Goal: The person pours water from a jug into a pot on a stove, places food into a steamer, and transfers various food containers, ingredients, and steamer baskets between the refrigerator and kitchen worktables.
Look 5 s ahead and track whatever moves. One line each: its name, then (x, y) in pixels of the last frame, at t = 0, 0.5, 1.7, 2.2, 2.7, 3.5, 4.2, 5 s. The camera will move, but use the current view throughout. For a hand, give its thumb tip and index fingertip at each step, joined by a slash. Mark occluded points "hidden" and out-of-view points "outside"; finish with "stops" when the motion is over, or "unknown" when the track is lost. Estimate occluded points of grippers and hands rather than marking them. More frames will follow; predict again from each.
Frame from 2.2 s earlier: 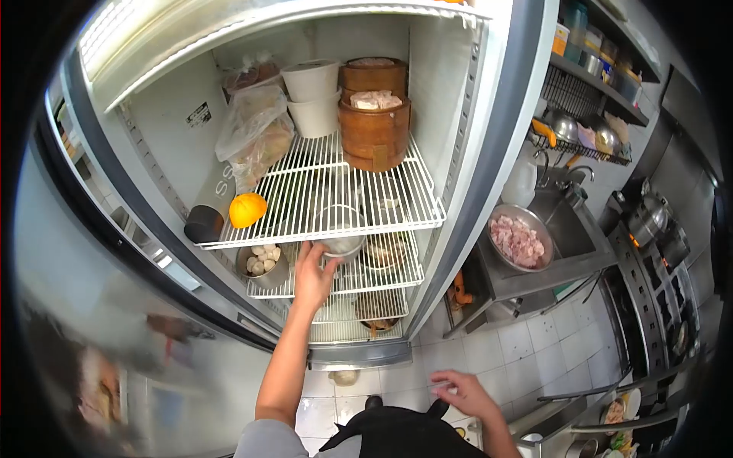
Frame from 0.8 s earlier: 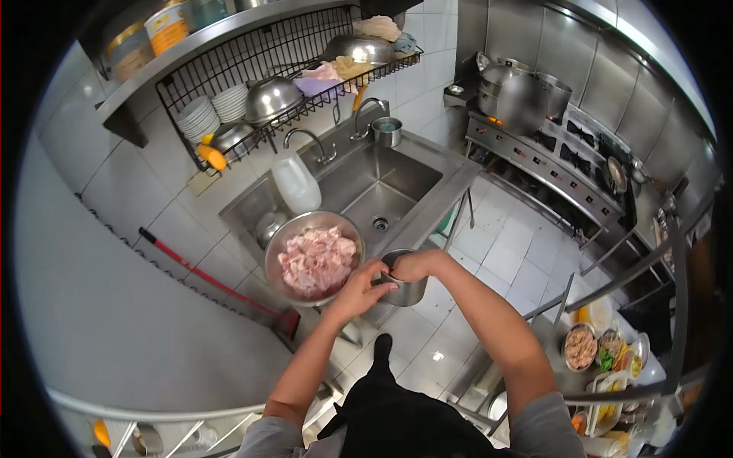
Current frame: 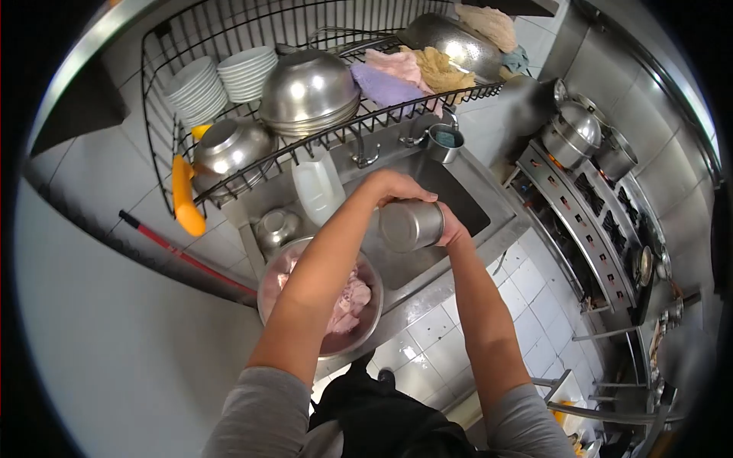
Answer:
steel cup of white slices: (410, 224) (361, 359) outside outside outside stops
left hand: (434, 201)/(419, 207) (364, 403)/(337, 387) outside outside outside outside (550, 453)/(541, 453) outside
right hand: (423, 196)/(404, 203) (388, 376)/(364, 362) outside outside outside outside outside outside

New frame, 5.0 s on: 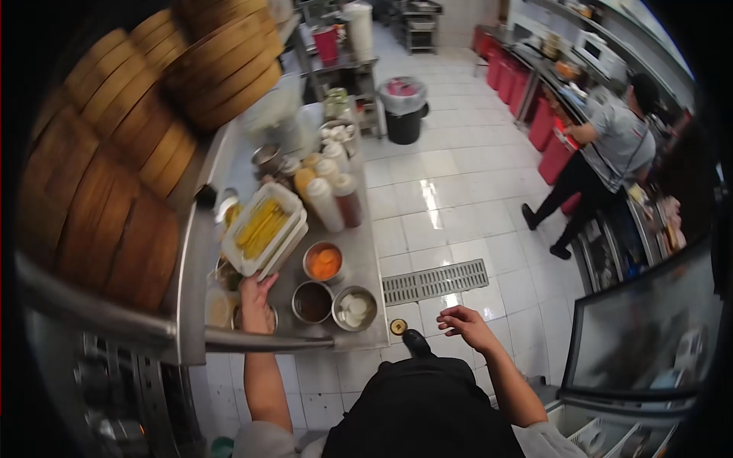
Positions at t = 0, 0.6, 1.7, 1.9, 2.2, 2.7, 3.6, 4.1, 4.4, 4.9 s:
stacked white plastic baskets of yellow rolls: (265, 230) (241, 383) (475, 344) (476, 345) (483, 338) (521, 328) (555, 428) (557, 413) (601, 325) (631, 223)
steel bowl of minced meat: (263, 318) (263, 318) (253, 320) (252, 326) (254, 328) (363, 399) (553, 415) (556, 425) stops
left hand: (256, 268)/(258, 262) (234, 419)/(232, 408) (257, 331)/(251, 320) (240, 334)/(235, 326) (248, 341)/(248, 339) (355, 399)/(352, 390) (552, 404)/(552, 404) (547, 386)/(542, 384) (619, 269)/(610, 286) (632, 208)/(629, 202)
right hand: (447, 317)/(442, 315) (403, 348)/(395, 348) (501, 343)/(489, 340) (505, 340)/(491, 338) (505, 335)/(491, 333) (555, 329)/(543, 323) (537, 456)/(537, 448) (540, 445)/(539, 437) (599, 362)/(599, 348) (633, 254)/(629, 246)

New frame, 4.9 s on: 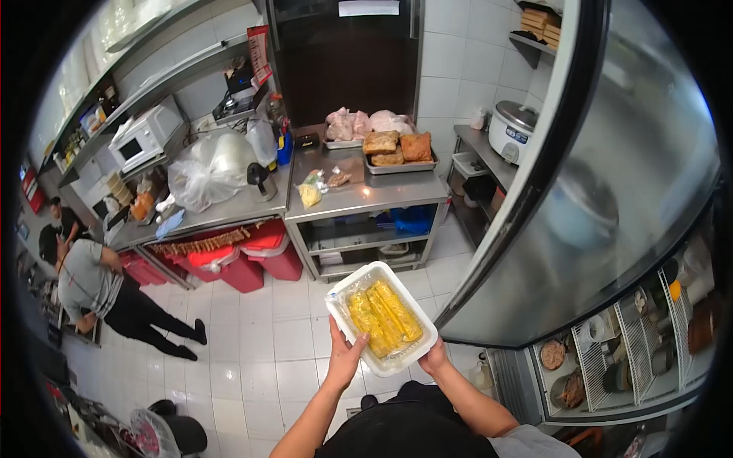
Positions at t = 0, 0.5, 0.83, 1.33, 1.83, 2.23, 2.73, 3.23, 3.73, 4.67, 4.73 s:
stacked white plastic baskets of yellow rolls: (381, 317) (374, 233) (369, 157) (381, 117) (375, 120) hidden hidden hidden hidden hidden hidden
left hand: (367, 337)/(347, 314) (361, 248)/(360, 244) (355, 170)/(360, 167) (369, 123)/(372, 125) (359, 118)/(361, 126) (414, 123)/(416, 123) (401, 370)/(416, 378) outside outside unknown
right hand: (430, 327)/(412, 321) (412, 251)/(397, 247) (402, 168)/(390, 168) (406, 257)/(409, 264) (385, 327)/(387, 333) (398, 308)/(403, 317) (368, 447)/(368, 447) outside unknown

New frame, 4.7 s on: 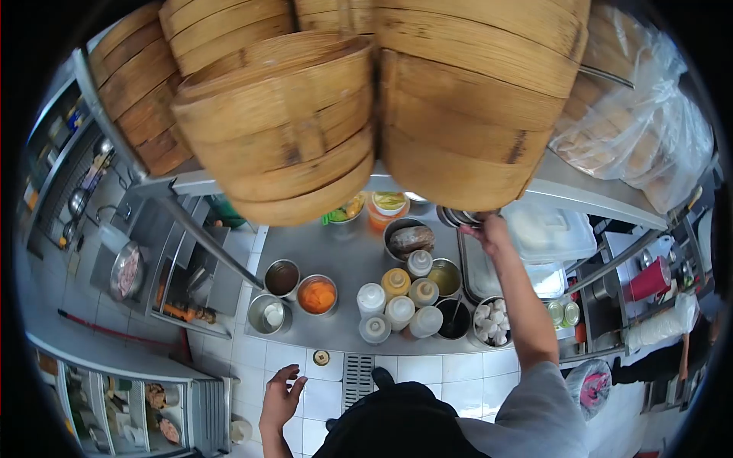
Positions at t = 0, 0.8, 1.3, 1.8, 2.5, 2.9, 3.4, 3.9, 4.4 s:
steel cup of pale pink meat pieces: (463, 214) (324, 427) outside hidden hidden hidden hidden hidden hidden
steel cup of white seafood pieces: hidden (311, 440) outside hidden hidden hidden hidden hidden hidden
steel cup of red meat: hidden (303, 447) outside hidden hidden hidden hidden hidden hidden
left hand: (305, 380)/(297, 368) outside outside unknown
right hand: (481, 214)/(474, 211) (358, 422)/(358, 419) outside unknown

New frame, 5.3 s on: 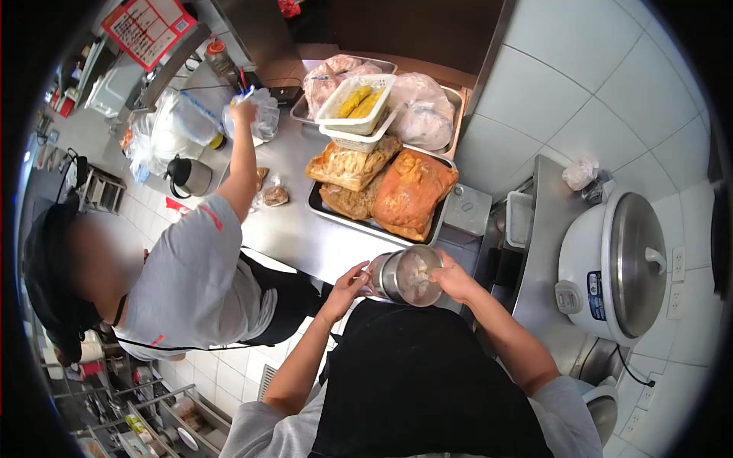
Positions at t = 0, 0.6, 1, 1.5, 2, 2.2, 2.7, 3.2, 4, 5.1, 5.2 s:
steel cup of pale pink meat pieces: (416, 276) (405, 279) (464, 215) (449, 111) (447, 97) (445, 97) (446, 103) (447, 124) (438, 131) (446, 98) (448, 97)
steel cup of white seafood pieces: (391, 277) (414, 251) (434, 228) (445, 134) (449, 118) (446, 117) (451, 126) hidden hidden (452, 126) (452, 125)
steel cup of red meat: (377, 276) (397, 256) (414, 239) (441, 149) (453, 131) (448, 130) hidden hidden hidden (446, 140) (446, 140)
left hand: (366, 277)/(369, 264) (377, 272)/(383, 273) (376, 221)/(393, 224) (369, 192)/(372, 191) (437, 120)/(424, 95) (442, 102)/(425, 91) (450, 114)/(434, 112) (432, 120)/(420, 118) (423, 135)/(416, 137) (437, 93)/(427, 103) (443, 90)/(429, 102)
right hand: (430, 275)/(425, 254) (415, 282)/(415, 264) (480, 229)/(462, 220) (461, 108)/(460, 119) (446, 141)/(466, 103) (438, 140)/(464, 111) (439, 138)/(461, 109) (447, 152)/(461, 117) (459, 123)/(446, 124) (463, 133)/(471, 129) (464, 133)/(471, 129)

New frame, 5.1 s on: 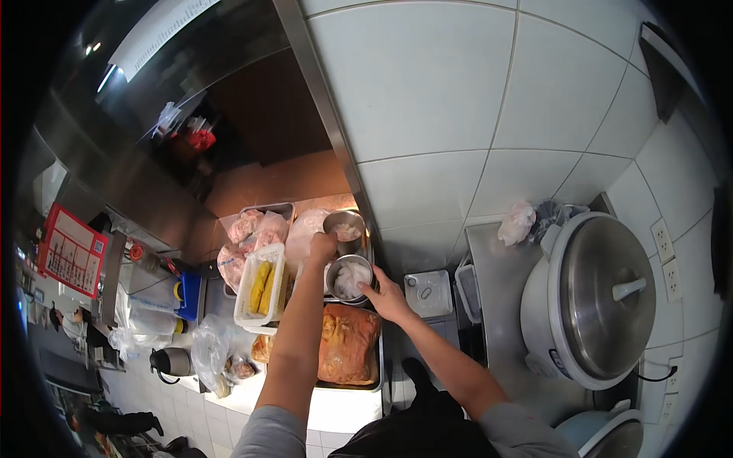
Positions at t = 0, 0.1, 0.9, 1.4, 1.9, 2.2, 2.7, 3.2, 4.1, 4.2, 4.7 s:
steel cup of white seafood pieces: (349, 278) (350, 277) (348, 288) (343, 280) (358, 263) (360, 268) (358, 260) (349, 276) (341, 287) stops
left hand: (333, 230)/(330, 242) (336, 225)/(331, 240) (326, 296)/(324, 298) (326, 279)/(323, 281) (331, 287)/(318, 269) (347, 288)/(324, 261) (352, 306)/(325, 279) (311, 376)/(310, 371) (298, 417)/(297, 413) (298, 419)/(298, 414) (297, 426)/(300, 422)
right hand: (361, 285)/(372, 266) (361, 283)/(372, 265) (364, 277)/(363, 269) (356, 267)/(362, 258) (372, 256)/(373, 251) (372, 257)/(374, 252) (370, 246)/(375, 238) (358, 266)/(357, 255) (351, 254)/(357, 237) (322, 283)/(325, 270) (284, 306)/(289, 306)

